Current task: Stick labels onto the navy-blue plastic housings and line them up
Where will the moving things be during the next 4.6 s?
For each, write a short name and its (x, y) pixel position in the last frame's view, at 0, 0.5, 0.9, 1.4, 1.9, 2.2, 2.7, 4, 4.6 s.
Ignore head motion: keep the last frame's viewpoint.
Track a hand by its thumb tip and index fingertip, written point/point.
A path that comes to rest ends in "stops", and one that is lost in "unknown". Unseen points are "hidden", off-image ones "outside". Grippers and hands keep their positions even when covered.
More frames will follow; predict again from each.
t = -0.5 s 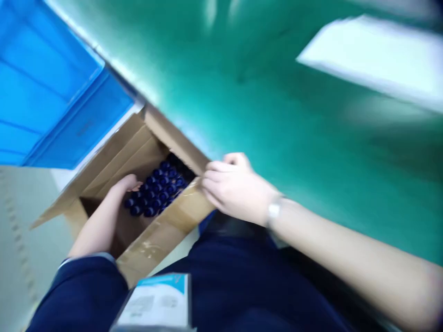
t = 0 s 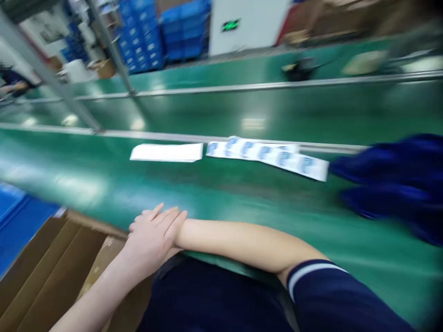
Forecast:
navy-blue plastic housing: hidden outside outside outside outside outside outside (423, 253) outside
left hand: (179, 246)/(186, 216) (331, 255)/(389, 240) (311, 209)/(347, 185) (306, 166)/(318, 143) (304, 169)/(311, 146) (305, 171)/(309, 148) (314, 172)/(315, 149) (398, 233)/(405, 153) (394, 253)/outside
right hand: (140, 227)/(129, 229) (265, 177)/(259, 181) outside outside outside outside outside outside outside

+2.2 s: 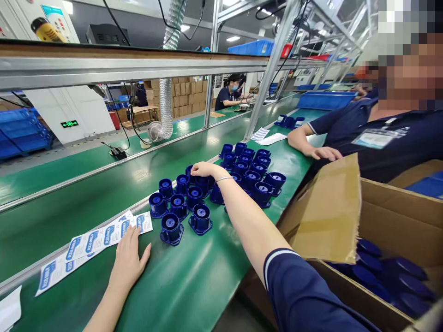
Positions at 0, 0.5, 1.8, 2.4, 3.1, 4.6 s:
navy-blue plastic housing: (201, 182) (215, 199) (215, 199) hidden hidden hidden
navy-blue plastic housing: (240, 203) (240, 205) (200, 270) (210, 272) stops
navy-blue plastic housing: hidden (262, 199) (208, 237) (215, 239) stops
navy-blue plastic housing: hidden hidden (218, 193) (221, 192) (230, 207) hidden
left hand: (148, 245)/(140, 227) (151, 243)/(143, 227) (188, 266)/(157, 223) (200, 276)/(178, 235) (202, 272)/(182, 234) (93, 273)/(83, 255)
right hand: (193, 171)/(194, 169) (226, 183)/(230, 180) (210, 231)/(210, 219) (213, 177)/(216, 172) (225, 199)/(227, 198) (120, 258)/(112, 253)

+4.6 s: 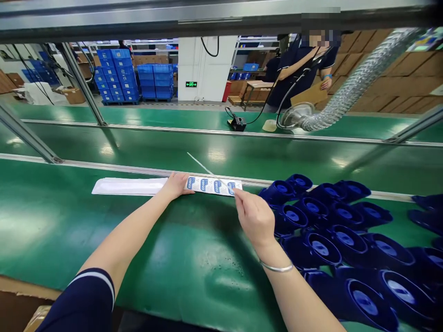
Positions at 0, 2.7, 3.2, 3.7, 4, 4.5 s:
strip of blue-and-white labels: (211, 185) (194, 225) (204, 235) (204, 232) (206, 232) (193, 226)
right hand: (238, 199)/(234, 191) (202, 237)/(203, 237) (190, 244)/(191, 246) (191, 239)/(193, 244) (192, 238)/(194, 243) (196, 238)/(198, 242)

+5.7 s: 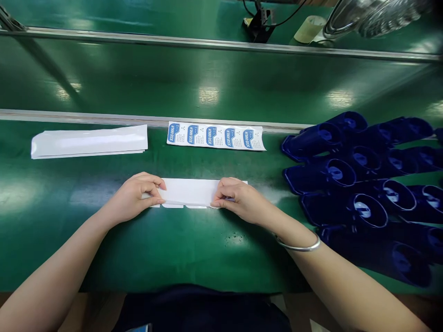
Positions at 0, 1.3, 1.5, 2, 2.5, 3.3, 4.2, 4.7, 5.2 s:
navy-blue plastic housing: (381, 255) (381, 255) (381, 255) (381, 255) (381, 255) (381, 255) (381, 255) (381, 252) (309, 226)
strip of blue-and-white labels: (194, 193) (193, 191) (194, 191) (193, 189) (190, 189) (194, 212) (211, 180) stops
blue-and-white label sticker: hidden hidden hidden hidden hidden (245, 206) (308, 166) (437, 213) (421, 213)
left hand: (164, 199)/(156, 206) (160, 197)/(154, 203) (158, 197)/(151, 201) (159, 185)/(148, 191) (156, 181)/(143, 184) (147, 184)/(139, 145) (159, 188)/(148, 145) (165, 180)/(155, 147) (253, 220)/(279, 222)
right hand: (212, 201)/(217, 207) (229, 190)/(233, 195) (227, 196)/(233, 198) (227, 182)/(235, 187) (226, 179)/(235, 185) (243, 146)/(239, 155) (295, 201)/(349, 186) (362, 229)/outside unknown

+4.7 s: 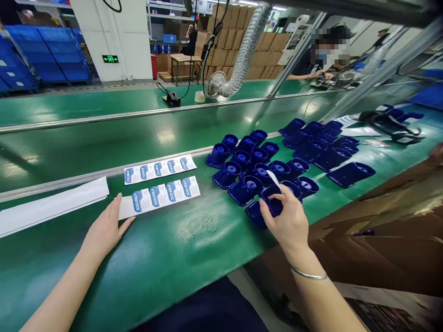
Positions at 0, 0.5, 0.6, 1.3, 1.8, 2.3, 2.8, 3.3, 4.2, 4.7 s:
navy-blue plastic housing: (264, 211) (201, 205) (183, 204) (157, 221) (155, 221) (153, 214) (155, 218) (161, 211) (166, 214) (165, 214)
blue-and-white label sticker: (275, 180) (226, 183) (210, 185) (184, 206) (189, 202) (194, 199) (186, 199) (183, 206) (177, 212) (178, 212)
left hand: (133, 217)/(121, 194) (173, 215)/(205, 214) (159, 202)/(190, 198) (139, 208)/(162, 203) (131, 221)/(165, 202) (138, 212)/(161, 206) (142, 207)/(162, 205) (156, 210)/(157, 199) (161, 214)/(157, 201) (160, 213)/(157, 201)

